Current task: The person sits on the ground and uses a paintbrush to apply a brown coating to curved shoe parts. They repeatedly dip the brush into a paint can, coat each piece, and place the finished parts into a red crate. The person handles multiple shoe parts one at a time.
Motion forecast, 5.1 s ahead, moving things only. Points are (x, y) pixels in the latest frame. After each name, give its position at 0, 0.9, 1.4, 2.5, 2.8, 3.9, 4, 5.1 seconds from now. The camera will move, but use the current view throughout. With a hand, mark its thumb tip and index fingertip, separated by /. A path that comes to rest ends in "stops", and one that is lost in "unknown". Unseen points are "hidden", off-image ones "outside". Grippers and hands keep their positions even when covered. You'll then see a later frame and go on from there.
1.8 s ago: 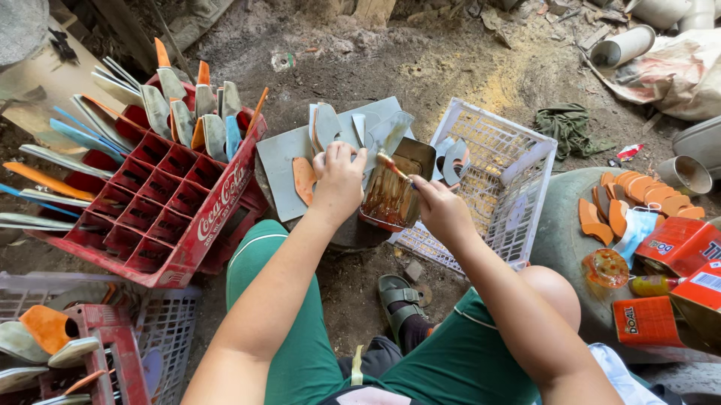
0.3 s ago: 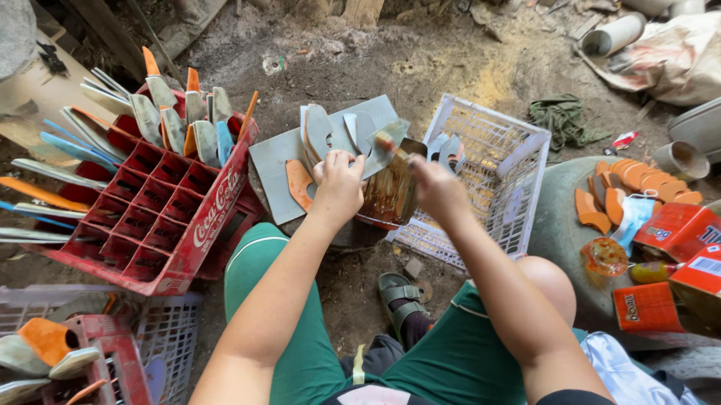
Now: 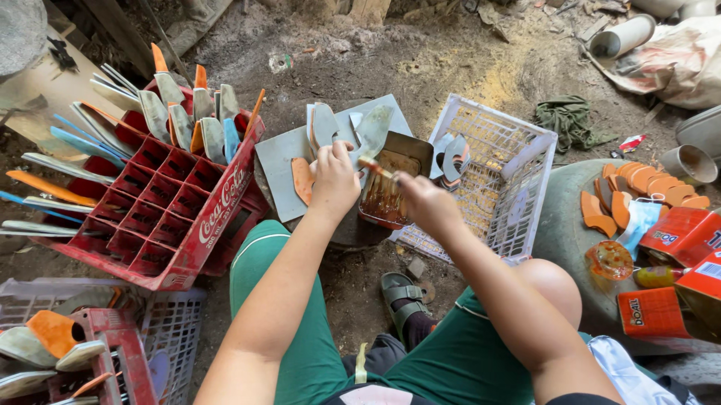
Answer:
glue-coated toothbrush: (385, 172) (435, 135) (454, 117) (459, 103) (473, 98) (460, 94) (468, 95) (388, 204)
curved grey shoe part: (368, 137) (389, 145) (396, 148) (402, 158) (402, 154) (410, 163) (413, 163) (345, 154)
left hand: (358, 172)/(350, 147) (366, 180)/(369, 155) (369, 184)/(377, 158) (377, 192)/(385, 166) (378, 190)/(383, 166) (388, 205)/(395, 171) (394, 213)/(398, 169) (325, 163)/(353, 160)
right hand: (408, 186)/(403, 171) (441, 155)/(441, 147) (457, 139)/(446, 133) (458, 131)/(447, 121) (469, 125)/(455, 117) (452, 128)/(418, 140) (459, 126)/(422, 137) (400, 204)/(393, 201)

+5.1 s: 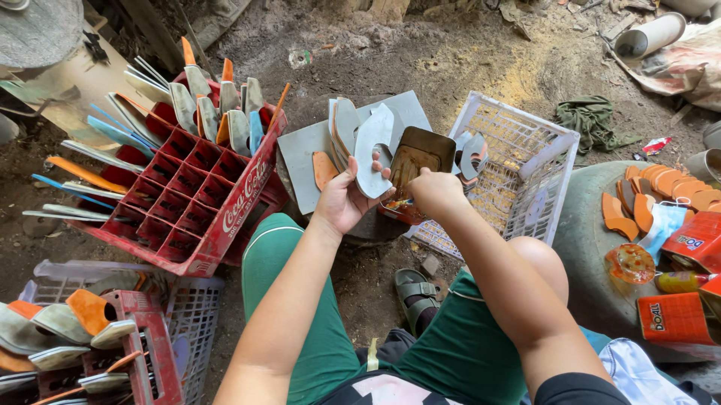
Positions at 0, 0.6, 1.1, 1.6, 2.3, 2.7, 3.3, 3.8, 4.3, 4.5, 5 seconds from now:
glue-coated toothbrush: (408, 200) (481, 140) (447, 146) (422, 143) (412, 149) (423, 202) (467, 152) (418, 150) (437, 134) (430, 145) (460, 122)
curved grey shoe part: (368, 149) (373, 144) (383, 146) (380, 147) (369, 140) (370, 140) (369, 144) (376, 145) stops
right hand: (420, 200)/(413, 197) (496, 164)/(495, 154) (456, 169)/(455, 154) (427, 162)/(424, 163) (433, 167)/(428, 155) (438, 206)/(434, 204) (483, 171)/(481, 159) (433, 164)/(434, 156) (443, 156)/(445, 148) (440, 163)/(438, 158) (466, 145)/(468, 136)

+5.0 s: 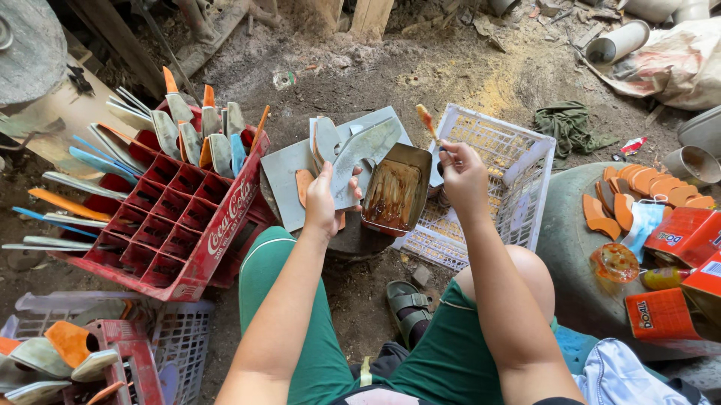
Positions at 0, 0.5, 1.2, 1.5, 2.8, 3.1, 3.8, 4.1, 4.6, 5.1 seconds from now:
glue-coated toothbrush: (434, 133) (392, 157) (379, 167) (377, 165) (415, 138) (407, 148) (446, 136) (438, 138) (432, 136) (406, 205)
curved grey shoe part: (353, 155) (352, 159) (341, 152) (343, 151) (351, 142) (349, 140) (401, 174) (407, 185) (404, 189) (372, 171)
left hand: (326, 162)/(356, 169) (330, 164)/(357, 173) (314, 161)/(346, 165) (319, 162)/(349, 166) (336, 165)/(359, 158) (345, 168)/(364, 154) (368, 196)/(391, 151) (371, 192)/(390, 170) (364, 204)/(383, 183) (357, 202)/(356, 173)
right hand: (441, 154)/(443, 145) (398, 174)/(396, 166) (395, 178)/(394, 170) (396, 180)/(393, 170) (424, 157)/(413, 160) (387, 175)/(388, 179) (428, 175)/(429, 171) (430, 175)/(430, 174) (426, 165)/(423, 169) (425, 203)/(420, 201)

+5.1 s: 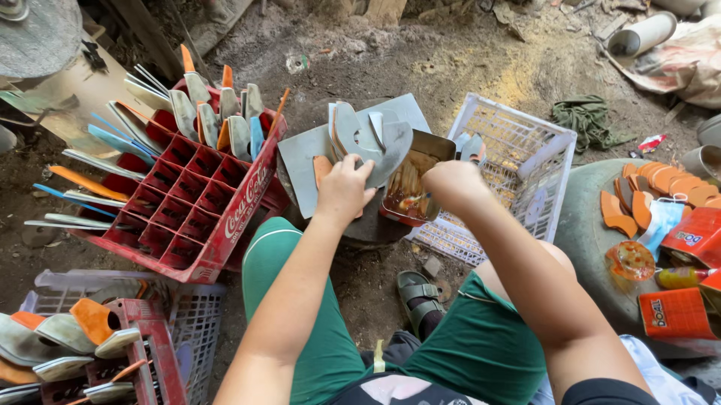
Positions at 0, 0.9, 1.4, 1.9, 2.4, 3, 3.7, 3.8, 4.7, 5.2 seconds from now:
glue-coated toothbrush: (421, 197) (428, 172) (410, 184) (431, 164) (429, 171) (436, 156) (402, 205) (414, 194) (436, 166) (442, 164)
curved grey shoe part: (389, 161) (399, 150) (399, 155) (395, 154) (400, 170) (402, 172) (383, 163) (383, 162) (393, 164) (391, 164)
right hand: (441, 195)/(436, 193) (447, 188)/(443, 178) (439, 191)/(432, 184) (444, 187)/(436, 184) (449, 188)/(442, 179) (447, 182)/(442, 173) (417, 209)/(418, 206) (433, 200)/(430, 197) (455, 181)/(450, 174) (459, 182)/(455, 172)

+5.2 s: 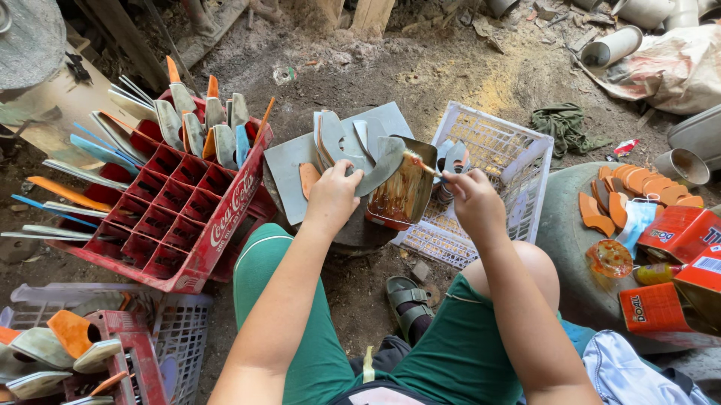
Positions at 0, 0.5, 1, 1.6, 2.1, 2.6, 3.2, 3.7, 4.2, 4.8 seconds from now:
glue-coated toothbrush: (430, 170) (411, 183) (413, 176) (418, 171) (401, 194) (415, 166) (420, 168) (435, 159) (390, 195) (414, 178)
curved grey shoe part: (381, 170) (384, 179) (387, 183) (389, 183) (380, 186) (386, 184) (382, 183) (379, 182) (376, 183) (384, 179)
left hand: (355, 201)/(362, 174) (353, 200)/(364, 178) (353, 204)/(366, 182) (354, 206)/(367, 183) (351, 205)/(365, 184) (354, 206)/(365, 183) (349, 204)/(362, 183) (341, 205)/(357, 183) (341, 203)/(350, 187) (357, 196)/(361, 178)
right hand: (447, 187)/(443, 178) (436, 194)/(432, 188) (431, 193)/(426, 186) (432, 194)/(428, 186) (426, 201)/(422, 196) (427, 187)/(425, 176) (434, 187)/(432, 179) (447, 182)/(444, 172) (415, 207)/(409, 199) (436, 190)/(433, 184)

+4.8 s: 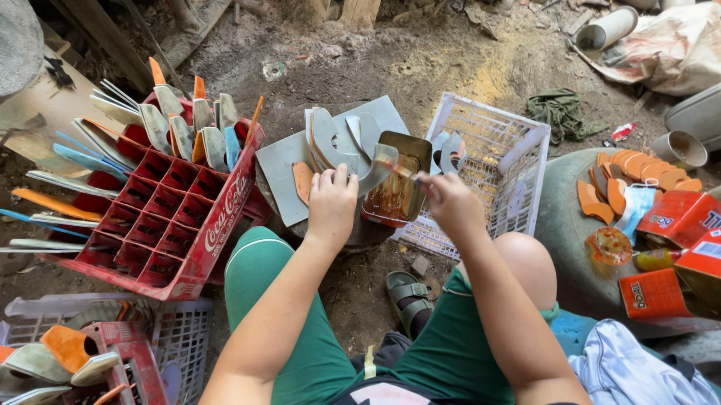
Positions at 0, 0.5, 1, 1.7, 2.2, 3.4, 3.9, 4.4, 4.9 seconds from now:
glue-coated toothbrush: (406, 172) (384, 196) (426, 148) (397, 172) (407, 158) (383, 169) (397, 154) (383, 164) (415, 143)
curved grey shoe part: (375, 174) (340, 165) (341, 166) (370, 177) (367, 178) (365, 176) (354, 167) (357, 169) (352, 166)
left hand: (349, 192)/(351, 175) (328, 181)/(350, 166) (329, 179)/(354, 165) (351, 179)/(376, 175) (354, 181)/(376, 179) (356, 183)/(373, 179) (345, 178)/(364, 169) stops
right hand: (428, 183)/(425, 176) (400, 201)/(401, 199) (448, 162)/(443, 153) (423, 181)/(418, 170) (424, 175)/(417, 169) (403, 183)/(402, 180) (406, 183)/(404, 176) (403, 180)/(402, 171) (425, 167)/(424, 159)

